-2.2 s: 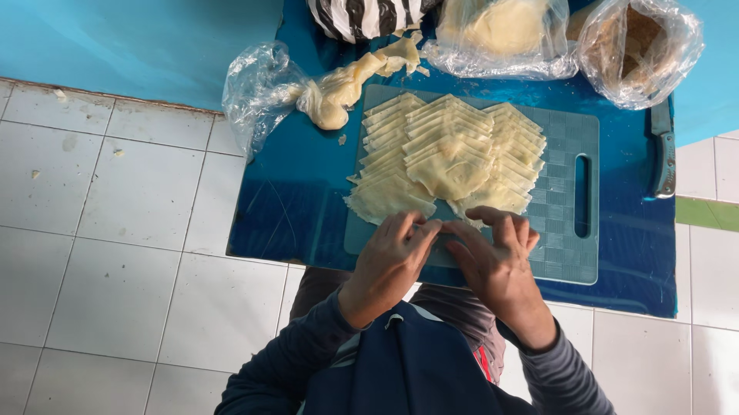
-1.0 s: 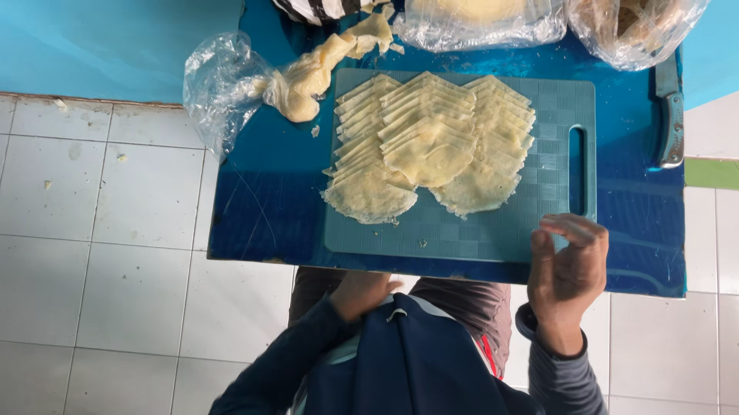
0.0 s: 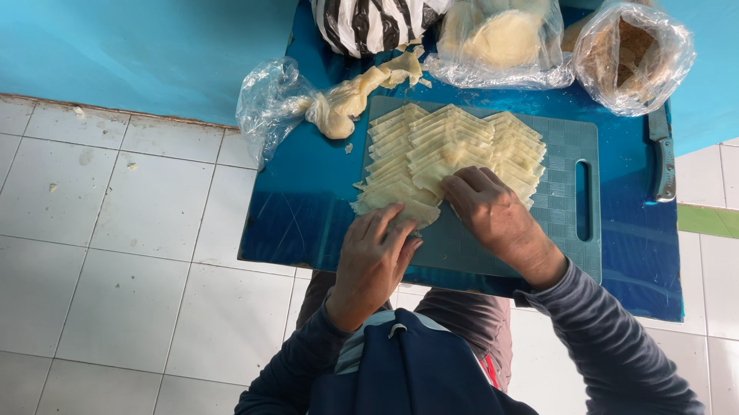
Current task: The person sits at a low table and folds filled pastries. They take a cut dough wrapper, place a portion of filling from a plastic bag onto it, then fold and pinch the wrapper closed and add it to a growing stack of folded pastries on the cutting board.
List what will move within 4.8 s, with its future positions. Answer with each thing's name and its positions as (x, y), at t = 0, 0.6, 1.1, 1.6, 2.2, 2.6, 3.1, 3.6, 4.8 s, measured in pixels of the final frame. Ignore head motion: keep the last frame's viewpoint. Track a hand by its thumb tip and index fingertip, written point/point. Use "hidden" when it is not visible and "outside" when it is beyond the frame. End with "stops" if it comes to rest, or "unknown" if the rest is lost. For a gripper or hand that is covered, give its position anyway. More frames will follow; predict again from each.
thin pale dough wrapper: (451, 165) (467, 165) (445, 241) (450, 248) (450, 249) (452, 247) (450, 249) stops
small clear plastic spoon: hidden hidden hidden hidden hidden (637, 104) (640, 101) (638, 100) (507, 219)
right hand: (449, 198)/(447, 183) (507, 143)/(495, 140) (452, 264)/(448, 245) (659, 157)/(661, 153) (663, 91)/(660, 91) (652, 92)/(647, 92) (657, 102)/(656, 103) (652, 99)/(652, 97) (549, 244)/(542, 236)

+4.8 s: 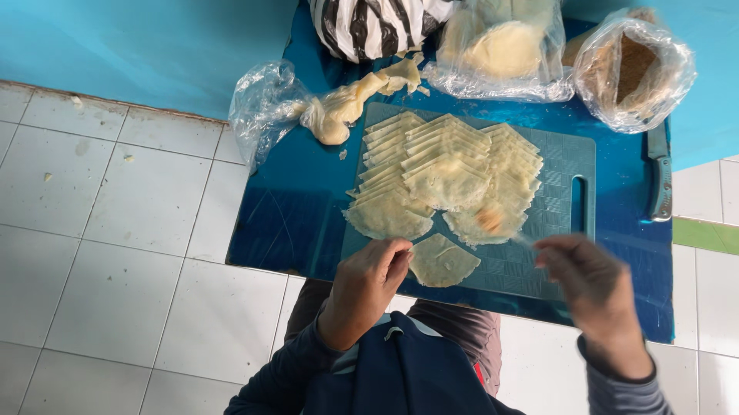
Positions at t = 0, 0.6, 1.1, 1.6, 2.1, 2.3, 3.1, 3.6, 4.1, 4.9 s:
small clear plastic spoon: (506, 229) (458, 260) (461, 248) hidden hidden hidden hidden hidden hidden hidden
left hand: (411, 256)/(405, 244) (411, 255)/(407, 244) (413, 255)/(409, 244) (420, 256)/(416, 243) (415, 256)/(412, 242) (412, 253)/(411, 241) (411, 254)/(409, 242) (415, 258)/(412, 248) (415, 269)/(419, 256) (420, 279)/(428, 265)
right hand: (549, 256)/(541, 247) (499, 276)/(493, 263) (504, 258)/(500, 251) (706, 143)/(696, 136) (461, 266)/(446, 230) (441, 291)/(425, 239) (452, 305)/(445, 256) (466, 274)/(472, 255) (462, 279)/(466, 268) (443, 280)/(444, 265)

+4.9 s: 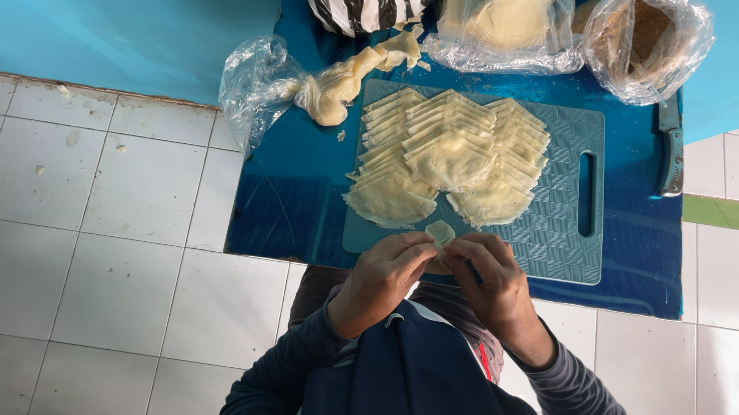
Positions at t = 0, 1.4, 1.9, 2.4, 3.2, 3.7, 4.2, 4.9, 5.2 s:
thin pale dough wrapper: (440, 242) (441, 239) (436, 237) (438, 236) (437, 232) (435, 225) (437, 244) (436, 230) (436, 236)
left hand: (427, 261)/(435, 247) (436, 249)/(429, 239) (432, 263)/(429, 246) (429, 249)/(424, 243) (431, 243)/(427, 234) (431, 232)/(428, 219) (426, 253)/(427, 242) (406, 239)/(406, 213) (383, 229)/(379, 207)
right hand: (451, 262)/(452, 246) (446, 254)/(446, 240) (441, 257)/(440, 244) (439, 265)/(440, 249) (441, 246)/(440, 229) (440, 241)/(441, 224) (449, 255)/(446, 238) (427, 259)/(444, 209) (436, 248)/(439, 225)

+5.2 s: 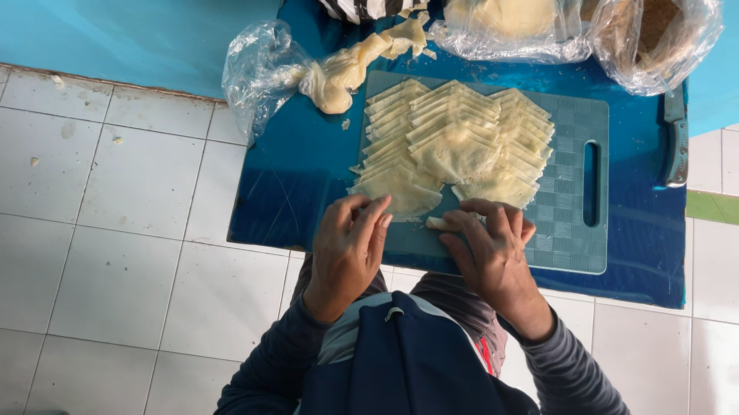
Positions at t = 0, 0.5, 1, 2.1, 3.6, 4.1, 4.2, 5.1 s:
thin pale dough wrapper: (396, 193) (396, 193) (395, 193) (401, 171) (446, 215) stops
clear plastic bag of brown filling: (654, 38) (654, 38) (654, 38) (654, 38) (643, 24) (639, 25) (640, 20) (630, 10)
left hand: (390, 217)/(386, 194) (373, 211)/(361, 188) (372, 206)/(366, 195) (365, 202)/(360, 183) (418, 210)/(413, 204) stops
right hand: (443, 237)/(447, 213) (427, 313)/(421, 302) (439, 345)/(432, 323) (422, 165)/(417, 165) (652, 67)/(661, 68) (682, 43)/(678, 42) (702, 34)/(705, 27) outside

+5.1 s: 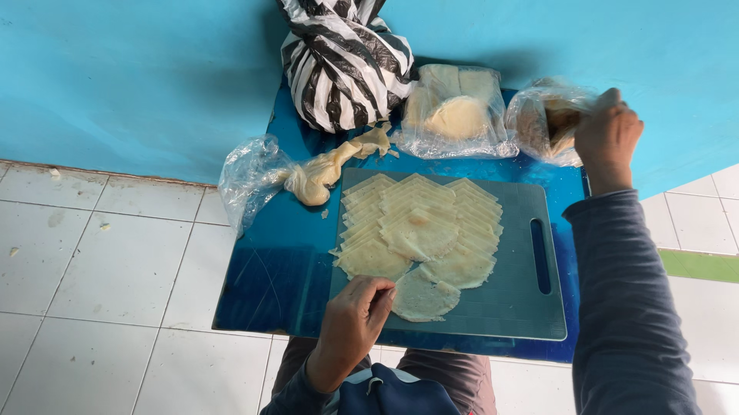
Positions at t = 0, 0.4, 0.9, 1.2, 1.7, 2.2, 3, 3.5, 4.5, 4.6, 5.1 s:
small clear plastic spoon: hidden hidden hidden hidden (574, 146) (585, 147) (446, 290) (436, 293) (502, 241) (544, 193) hidden
right hand: (593, 104)/(601, 95) (577, 119)/(608, 102) (599, 144)/(597, 143) (614, 139)/(609, 134) (583, 148)/(583, 145) (605, 150)/(604, 148) (480, 298)/(473, 291) (468, 296)/(462, 289) (539, 254)/(530, 247) (588, 215)/(577, 210) (545, 187)/(535, 180)

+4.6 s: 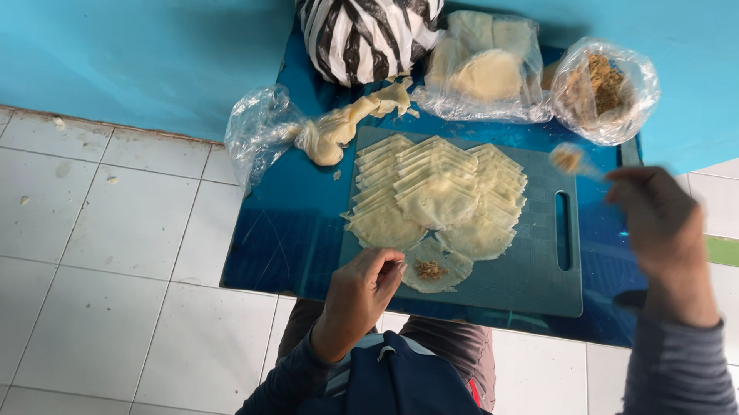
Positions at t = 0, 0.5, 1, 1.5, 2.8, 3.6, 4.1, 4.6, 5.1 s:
left hand: (403, 266)/(398, 256) (403, 265)/(400, 255) (401, 269)/(398, 259) (402, 269)/(399, 259) (421, 284)/(428, 269) (420, 285)/(425, 268) (418, 287)/(424, 271) (424, 296)/(424, 275) (422, 290)/(421, 273)
right hand: (627, 193)/(615, 187) (584, 159)/(574, 151) (454, 278)/(422, 263) (465, 281)/(437, 264) (470, 275)/(470, 268) (444, 276)/(436, 261) (441, 282)/(440, 272) (442, 295)/(443, 280) (434, 303)/(432, 281)

